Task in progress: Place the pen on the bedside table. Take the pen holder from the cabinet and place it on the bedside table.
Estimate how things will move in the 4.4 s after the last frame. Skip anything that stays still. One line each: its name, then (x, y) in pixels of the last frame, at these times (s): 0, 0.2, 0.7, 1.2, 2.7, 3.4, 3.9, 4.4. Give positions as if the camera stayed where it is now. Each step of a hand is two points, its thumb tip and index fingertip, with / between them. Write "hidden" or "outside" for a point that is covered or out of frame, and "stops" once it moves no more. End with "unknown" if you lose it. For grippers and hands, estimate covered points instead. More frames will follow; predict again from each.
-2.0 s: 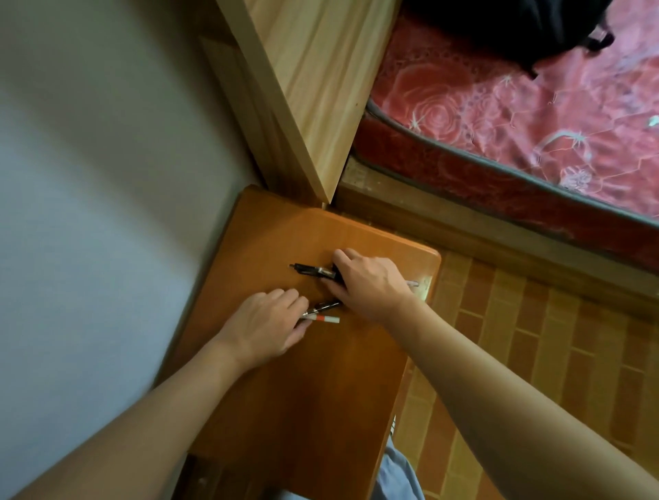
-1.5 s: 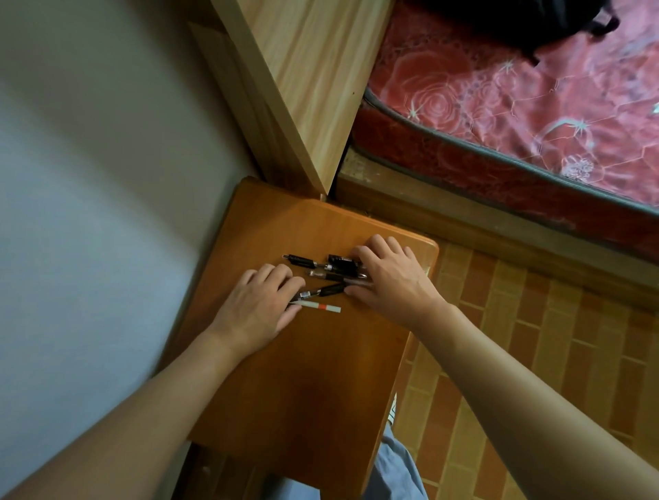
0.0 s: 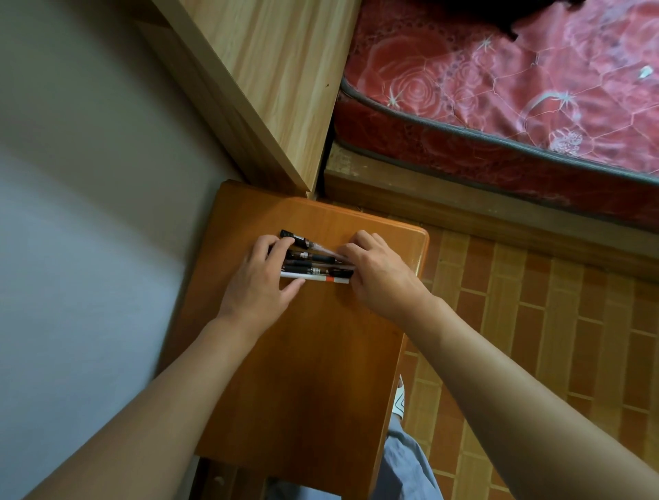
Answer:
left hand: (301, 281)/(289, 241) (292, 279)/(278, 235) (290, 273)/(276, 228) (295, 271)/(296, 234) unknown
right hand: (348, 267)/(336, 248) (333, 284)/(332, 245) (349, 271)/(345, 234) (342, 272)/(340, 235) outside unknown

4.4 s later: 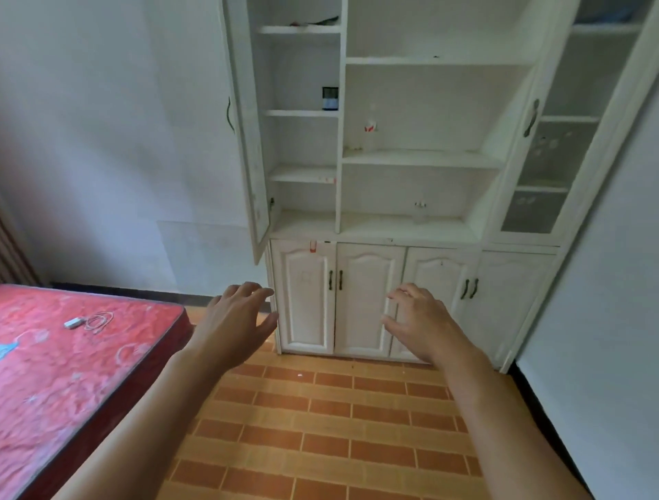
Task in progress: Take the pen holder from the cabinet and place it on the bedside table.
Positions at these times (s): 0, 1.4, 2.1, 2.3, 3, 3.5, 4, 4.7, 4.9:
black mesh pen holder with blue label: (329, 98) (329, 98) (329, 98) (329, 98) (329, 98) (329, 98) (323, 100) (315, 99) (317, 100)
left hand: (279, 311)/(272, 287) (337, 190)/(330, 183) (331, 164)/(323, 158) (323, 153)/(316, 149) (301, 120)/(297, 111) stops
right hand: (385, 312)/(389, 291) (387, 183)/(387, 177) (368, 149)/(363, 142) (351, 143)/(347, 136) (321, 106)/(319, 96) (315, 97)/(317, 89) (319, 99)/(322, 97) (311, 90)/(313, 81) (311, 93)/(314, 83)

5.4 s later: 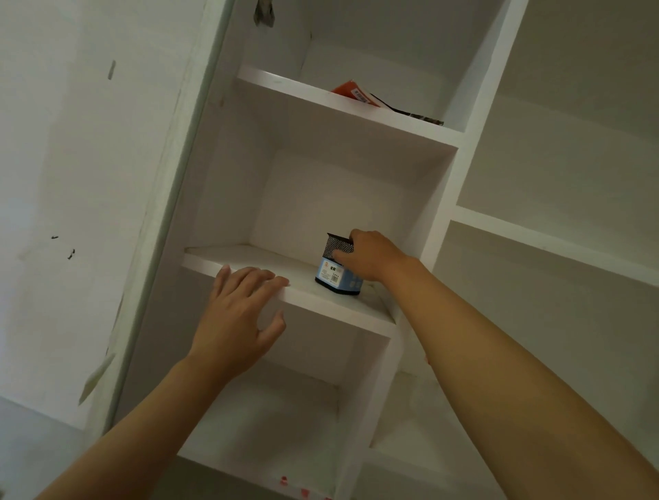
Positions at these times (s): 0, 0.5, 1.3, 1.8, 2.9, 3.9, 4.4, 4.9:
black mesh pen holder with blue label: (341, 265) (342, 270) outside hidden hidden hidden hidden hidden
left hand: (278, 313)/(283, 285) (277, 327)/(271, 285) outside unknown
right hand: (334, 251)/(350, 251) (337, 257)/(357, 259) outside/(322, 474) unknown

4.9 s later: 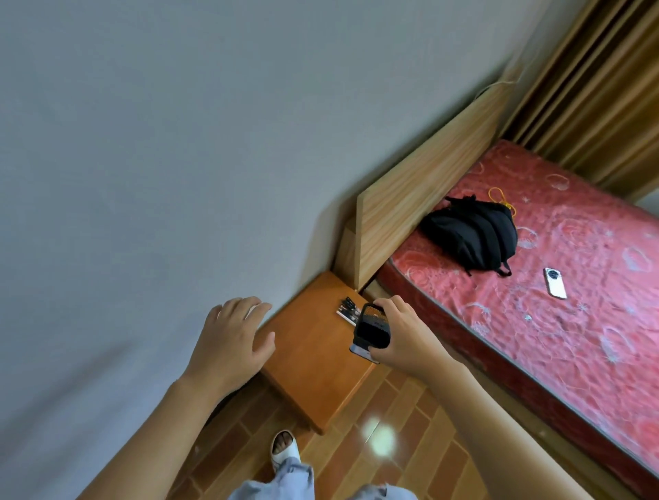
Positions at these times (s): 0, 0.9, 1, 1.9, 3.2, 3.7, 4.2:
white pen with orange band: (347, 319) (347, 319) hidden hidden (333, 337) (330, 347) (339, 335)
black mesh pen holder with blue label: (371, 332) (356, 295) (353, 293) (331, 288) stops
left hand: (271, 333)/(267, 312) (301, 307)/(297, 289) (302, 307)/(297, 290) (303, 312)/(296, 300) (319, 327)/(310, 316) (322, 357)/(318, 346) (336, 350)/(335, 337)
right hand: (366, 348)/(374, 301) (348, 300)/(356, 275) (347, 297)/(354, 274) (328, 295)/(336, 275) (340, 331)/(346, 310) (333, 347)/(336, 342) (347, 334)/(355, 318)

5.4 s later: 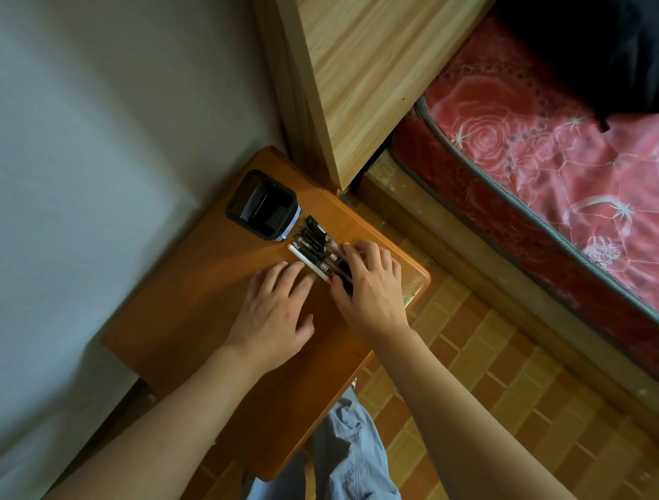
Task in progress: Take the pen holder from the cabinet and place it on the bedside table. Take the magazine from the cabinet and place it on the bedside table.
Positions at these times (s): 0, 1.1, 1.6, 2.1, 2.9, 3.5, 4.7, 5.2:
bunch of black and clear pens: (327, 250) (340, 266) (340, 266) (340, 266) hidden hidden hidden hidden
white pen with orange band: (312, 266) (325, 282) (325, 282) (325, 282) hidden hidden hidden hidden
black retractable pen: (322, 265) (338, 307) hidden hidden hidden hidden hidden hidden
left hand: (311, 314)/(310, 274) (276, 365)/(279, 291) unknown
right hand: (336, 274)/(348, 245) (407, 365)/(428, 314) unknown

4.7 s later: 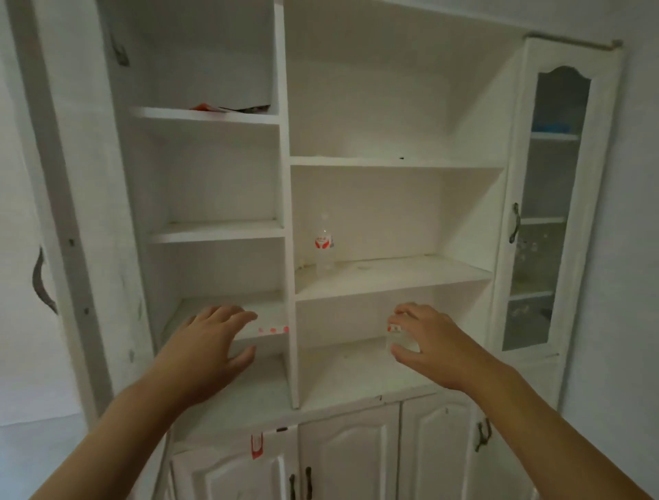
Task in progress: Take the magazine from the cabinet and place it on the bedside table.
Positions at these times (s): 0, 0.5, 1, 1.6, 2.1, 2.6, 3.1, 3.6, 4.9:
magazine with red lettering: (231, 108) (231, 108) (231, 108) (231, 108) (230, 111) (223, 110) (228, 108) (228, 115) (217, 110)
left hand: (259, 343)/(257, 311) (277, 240)/(268, 222) (253, 156)/(242, 135) (229, 130)/(220, 102) (226, 127)/(217, 114) (206, 109)/(206, 110) (219, 96)/(198, 100) (211, 105)/(192, 114) (214, 123)/(196, 112)
right hand: (392, 342)/(388, 314) (377, 249)/(369, 231) (322, 175)/(315, 157) (266, 132)/(260, 112) (262, 127)/(255, 112) (260, 126)/(258, 115) (254, 119)/(269, 118) (247, 112)/(268, 116) (241, 119)/(239, 109)

